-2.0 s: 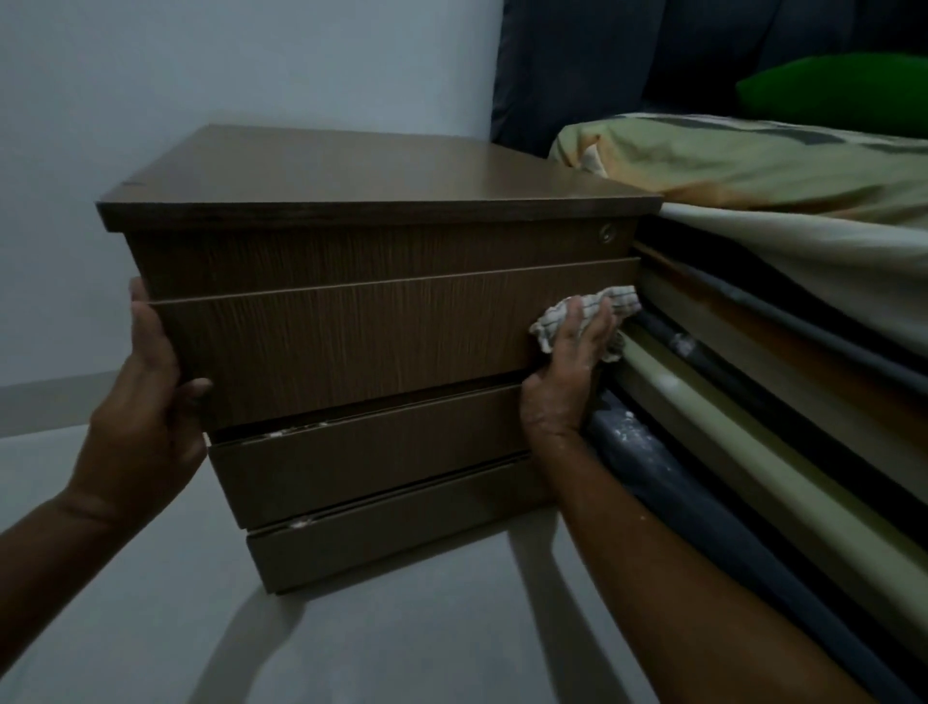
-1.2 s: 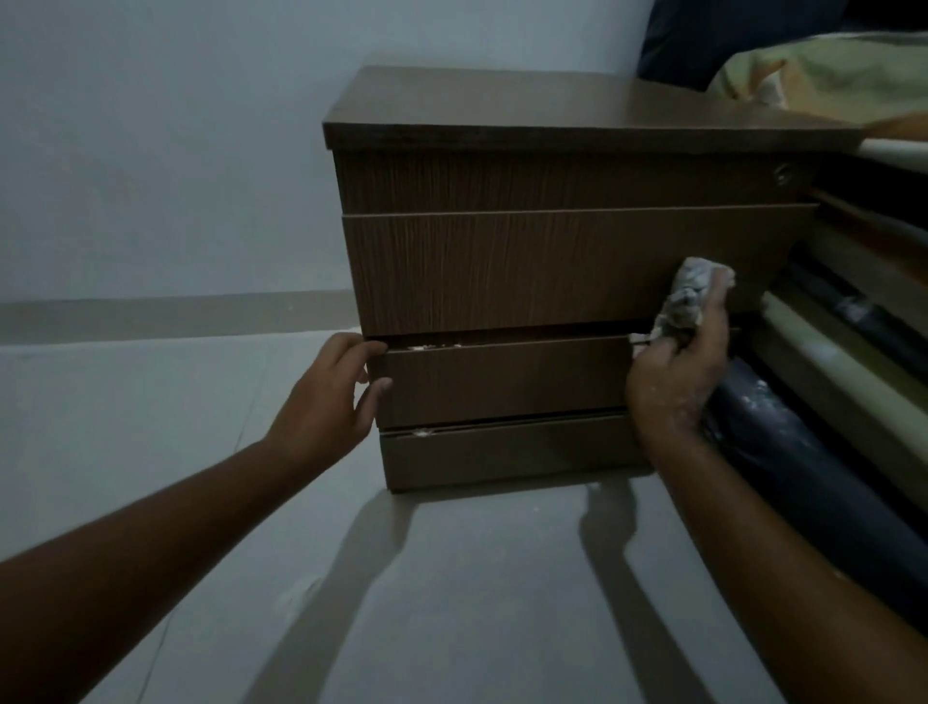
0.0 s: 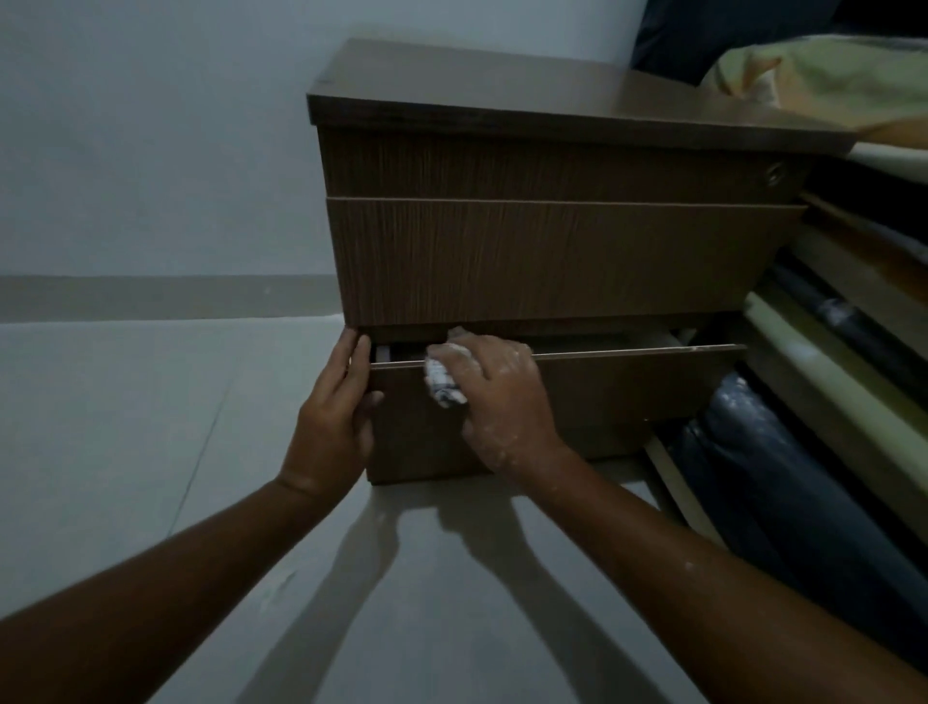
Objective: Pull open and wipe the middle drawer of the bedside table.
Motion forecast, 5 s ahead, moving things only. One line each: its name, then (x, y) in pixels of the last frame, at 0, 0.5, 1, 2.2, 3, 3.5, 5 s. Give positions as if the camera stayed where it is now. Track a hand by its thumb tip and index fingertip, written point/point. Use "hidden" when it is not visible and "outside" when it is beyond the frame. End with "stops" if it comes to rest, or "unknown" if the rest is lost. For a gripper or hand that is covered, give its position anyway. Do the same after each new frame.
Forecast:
white checkered cloth: (447, 376) (667, 356) (731, 320) (622, 366) (719, 317) (479, 371) (679, 350)
brown wooden drawer: (558, 398) (544, 400) (557, 402) (553, 402) (535, 383) (540, 372) (540, 372)
left hand: (365, 393)/(357, 336) (365, 405)/(371, 349) (369, 399)/(368, 347) (368, 407)/(365, 350) (353, 392)/(334, 322) (355, 411)/(357, 336) (391, 394)/(383, 334)
right hand: (461, 408)/(440, 345) (676, 396)/(659, 342) (738, 361)/(740, 293) (622, 372)/(625, 332) (729, 339)/(765, 292) (467, 376)/(485, 339) (660, 376)/(721, 342)

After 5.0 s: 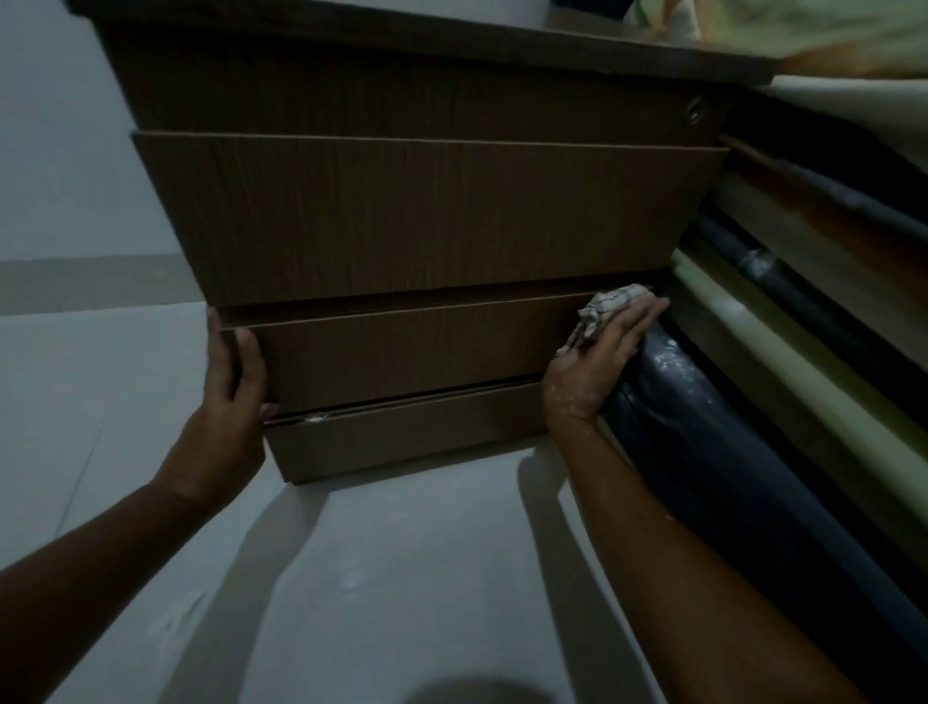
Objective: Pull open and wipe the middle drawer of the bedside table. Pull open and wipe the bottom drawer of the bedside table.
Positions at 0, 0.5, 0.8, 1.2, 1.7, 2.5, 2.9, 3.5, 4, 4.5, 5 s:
white checkered cloth: (608, 314) (326, 366) (433, 352) (568, 329) (611, 311) (417, 395) (314, 444) (415, 451) (587, 410) (461, 389) (297, 482)
brown wooden drawer: (431, 430) (431, 430) (431, 430) (431, 430) (431, 430) (472, 476) (432, 498) (480, 481) (443, 490) stops
left hand: (285, 386)/(266, 315) (257, 407)/(236, 310) (263, 412)/(232, 312) (254, 409)/(239, 317) (236, 425)/(213, 370) (274, 469)/(282, 468) (282, 492)/(293, 439) (247, 514)/(276, 458) (254, 507)/(283, 453) (266, 498)/(275, 462) (260, 500)/(279, 451)
right hand: (589, 342)/(649, 302) (296, 418)/(286, 354) (411, 375)/(425, 317) (529, 371)/(590, 309) (604, 334)/(659, 298) (423, 423)/(450, 347) (343, 484)/(310, 407) (433, 482)/(417, 430) (599, 423)/(595, 387) (481, 413)/(459, 354) (302, 507)/(292, 443)

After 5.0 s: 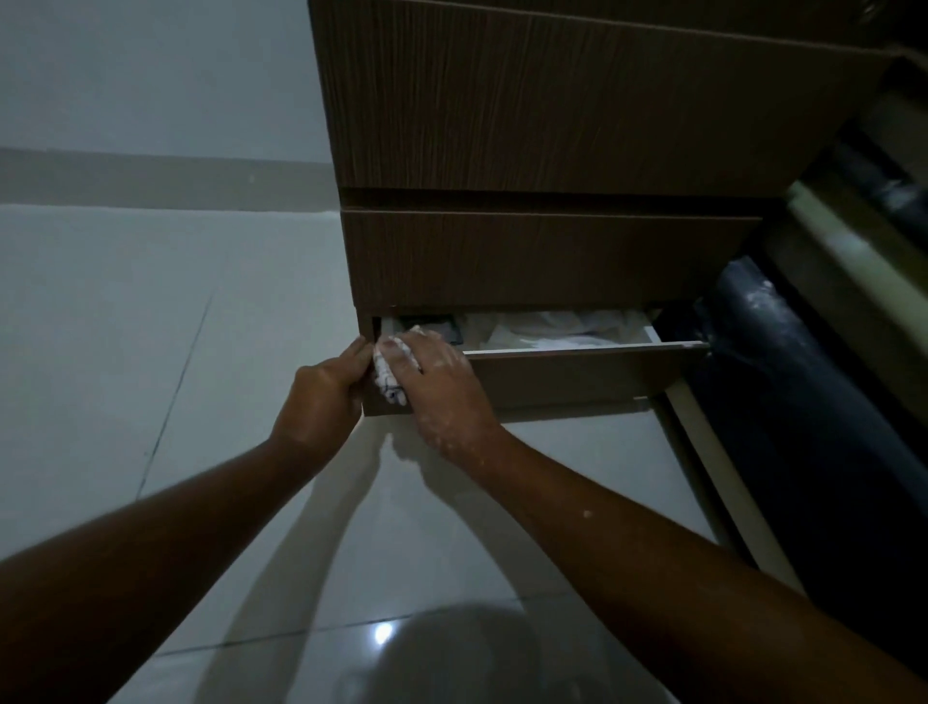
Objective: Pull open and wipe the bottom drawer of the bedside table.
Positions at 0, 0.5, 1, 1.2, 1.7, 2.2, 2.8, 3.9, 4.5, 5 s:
white checkered cloth: (392, 369) (552, 362) (662, 347) (680, 343) (676, 312) (475, 370) (449, 369) (481, 349) (658, 318) (447, 376)
brown wooden drawer: (529, 380) (530, 386) (523, 387) (521, 387) (527, 386) (539, 369) (519, 333) stops
left hand: (358, 381)/(377, 340) (365, 386)/(380, 349) (340, 386)/(381, 347) (338, 387)/(363, 350) (351, 375)/(367, 352) (370, 360)/(370, 352) (368, 328)/(359, 321) (362, 368)/(373, 306) (374, 363)/(379, 300) (356, 371)/(378, 305)
right hand: (395, 391)/(389, 333) (555, 383)/(556, 336) (683, 369)/(675, 325) (689, 360)/(701, 313) (695, 333)/(688, 311) (480, 421)/(463, 343) (454, 396)/(447, 349) (467, 385)/(467, 331) (624, 336)/(682, 307) (431, 410)/(473, 356)

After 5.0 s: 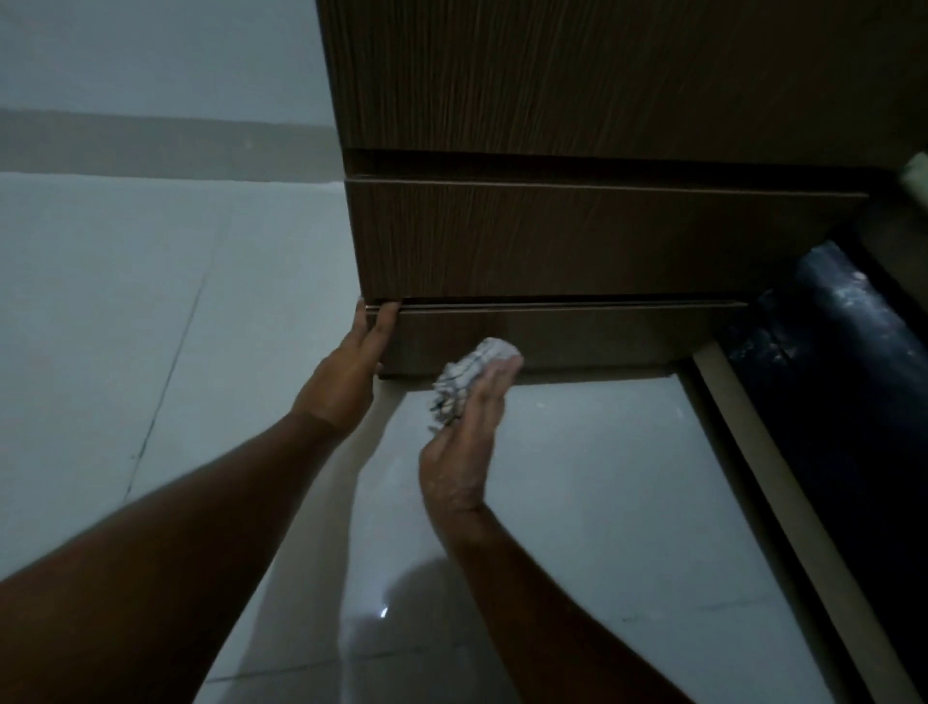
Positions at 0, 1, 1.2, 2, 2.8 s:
white checkered cloth: (468, 379) (662, 343) (696, 337) (553, 406) (631, 321)

